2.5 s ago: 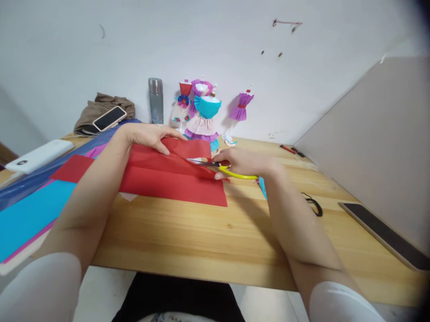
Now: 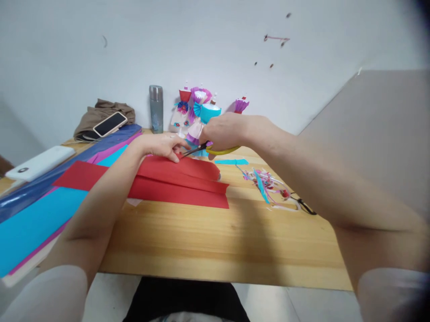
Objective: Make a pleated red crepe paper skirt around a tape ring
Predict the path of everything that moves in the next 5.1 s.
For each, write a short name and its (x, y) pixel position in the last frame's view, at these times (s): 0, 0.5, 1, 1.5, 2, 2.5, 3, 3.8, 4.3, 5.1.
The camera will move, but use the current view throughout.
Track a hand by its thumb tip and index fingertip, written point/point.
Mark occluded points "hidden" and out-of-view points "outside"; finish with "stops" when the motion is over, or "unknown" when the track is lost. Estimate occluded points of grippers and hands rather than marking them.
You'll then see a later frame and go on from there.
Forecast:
scissors with yellow and red handles: (208, 147) (232, 153) (206, 157) (211, 174) (216, 169) (216, 166) (212, 166) (202, 166) stops
left hand: (177, 161)/(189, 151) (176, 164)/(181, 162) (182, 158)/(188, 154) (181, 154)/(178, 153) (182, 150)/(178, 150) (181, 148)/(177, 148) (183, 150)/(178, 150) (183, 148)/(178, 150) (183, 148)/(177, 151) (177, 150)/(173, 150)
right hand: (207, 154)/(212, 149) (220, 162)/(216, 157) (197, 158)/(187, 150) (203, 185)/(199, 174) (208, 177)/(208, 171) (208, 175)/(208, 167) (205, 173)/(206, 165) (194, 173)/(190, 158) stops

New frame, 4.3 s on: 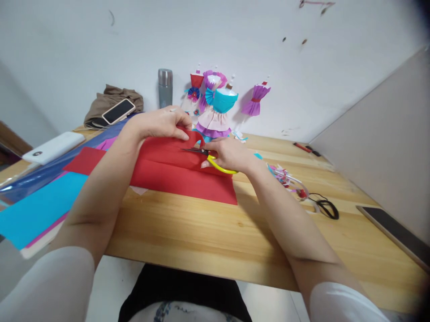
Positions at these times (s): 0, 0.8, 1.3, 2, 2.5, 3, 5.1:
scissors with yellow and red handles: (210, 156) (208, 156) (206, 157) (199, 157) (199, 157) (200, 156) (187, 119)
left hand: (191, 138)/(184, 140) (184, 139)/(180, 139) (182, 137)/(176, 139) (181, 137)/(177, 140) (181, 138)/(177, 140) (177, 140)/(176, 136) (174, 133)/(179, 135)
right hand: (201, 161)/(198, 150) (199, 162)/(200, 151) (196, 164)/(197, 149) (189, 162)/(193, 152) (188, 164)/(193, 153) (190, 161)/(195, 152) (191, 120)/(195, 112)

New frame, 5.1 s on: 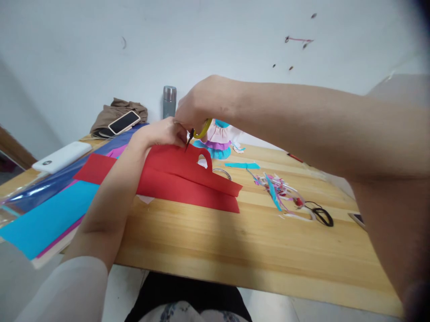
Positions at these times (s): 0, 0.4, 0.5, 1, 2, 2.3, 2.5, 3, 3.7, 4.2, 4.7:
scissors with yellow and red handles: (195, 133) (195, 134) (196, 135) (196, 133) (196, 136) (197, 137) (204, 135) (223, 167) (204, 161) stops
right hand: (198, 134)/(203, 127) (203, 138)/(199, 131) (199, 138)/(198, 133) (173, 114)/(194, 118) (179, 131)/(197, 130) (198, 139)/(202, 133) (208, 140)/(210, 133) (218, 173)/(214, 164) (199, 168)/(198, 158) (197, 168)/(197, 159) (199, 170)/(194, 155)

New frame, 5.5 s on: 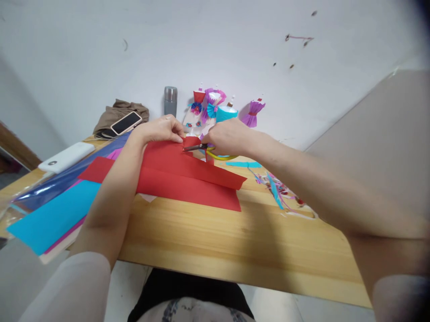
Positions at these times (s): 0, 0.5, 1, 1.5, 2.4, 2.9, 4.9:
scissors with yellow and red handles: (208, 148) (204, 146) (204, 146) (214, 134) (190, 148) (188, 149) (331, 114)
left hand: (181, 141)/(180, 143) (179, 141)/(180, 143) (179, 141)/(179, 143) (178, 143)/(174, 144) (178, 151)/(174, 151) (175, 161)/(175, 154) unknown
right hand: (210, 146)/(209, 145) (195, 145)/(206, 142) (208, 145)/(210, 143) (209, 140)/(207, 137) (182, 164)/(175, 146) (181, 161)/(174, 140) (291, 131)/(291, 110)

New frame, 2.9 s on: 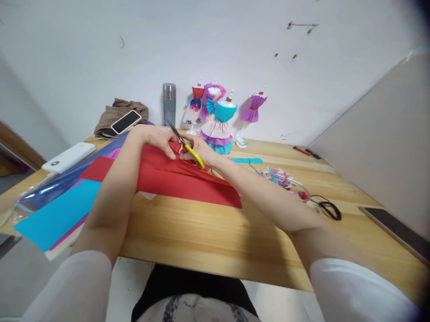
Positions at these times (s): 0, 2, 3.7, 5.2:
scissors with yellow and red handles: (187, 147) (333, 105) (190, 160) (194, 167)
large red crepe paper sheet: (168, 176) hidden (102, 186) (116, 161)
long red crepe paper strip: hidden (270, 156) (236, 189) (236, 189)
short red crepe paper scrap: hidden (209, 163) (209, 163) (183, 191)
white tape ring: hidden (243, 173) hidden (177, 159)
right hand: (180, 159)/(173, 138) (290, 125)/(291, 102) (190, 162)/(182, 158) (186, 169)/(179, 156)

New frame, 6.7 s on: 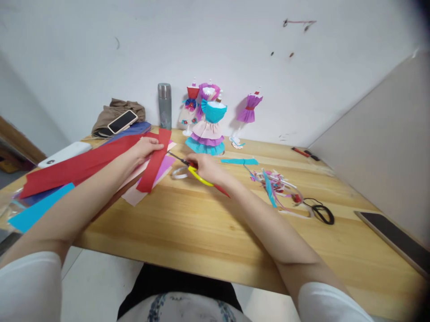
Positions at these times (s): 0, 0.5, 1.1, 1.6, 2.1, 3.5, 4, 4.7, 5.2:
scissors with yellow and red handles: (191, 167) (185, 184) (189, 170) (197, 164) (211, 152) (229, 143) (256, 133) (233, 182) (231, 190)
large red crepe paper sheet: (91, 164) (91, 164) (91, 162) (88, 164) (112, 177) (132, 166) stops
long red crepe paper strip: (223, 191) (223, 191) (223, 191) (223, 191) (223, 191) (223, 191) (232, 193) (225, 172) (217, 150)
short red crepe paper scrap: (154, 161) (148, 172) (151, 170) (151, 170) (151, 170) (151, 170) hidden hidden hidden
left hand: (170, 149)/(163, 151) (167, 158)/(163, 153) (115, 142)/(112, 138) (114, 148)/(103, 147) (149, 163)/(140, 164) (163, 136)/(156, 141) (221, 188)/(222, 192) unknown
right hand: (191, 171)/(184, 169) (189, 185)/(177, 184) (193, 172)/(181, 169) (195, 167)/(185, 162) (206, 157)/(196, 150) (218, 149)/(208, 141) (239, 143)/(231, 132) (224, 191)/(237, 186) (234, 165)/(233, 166)

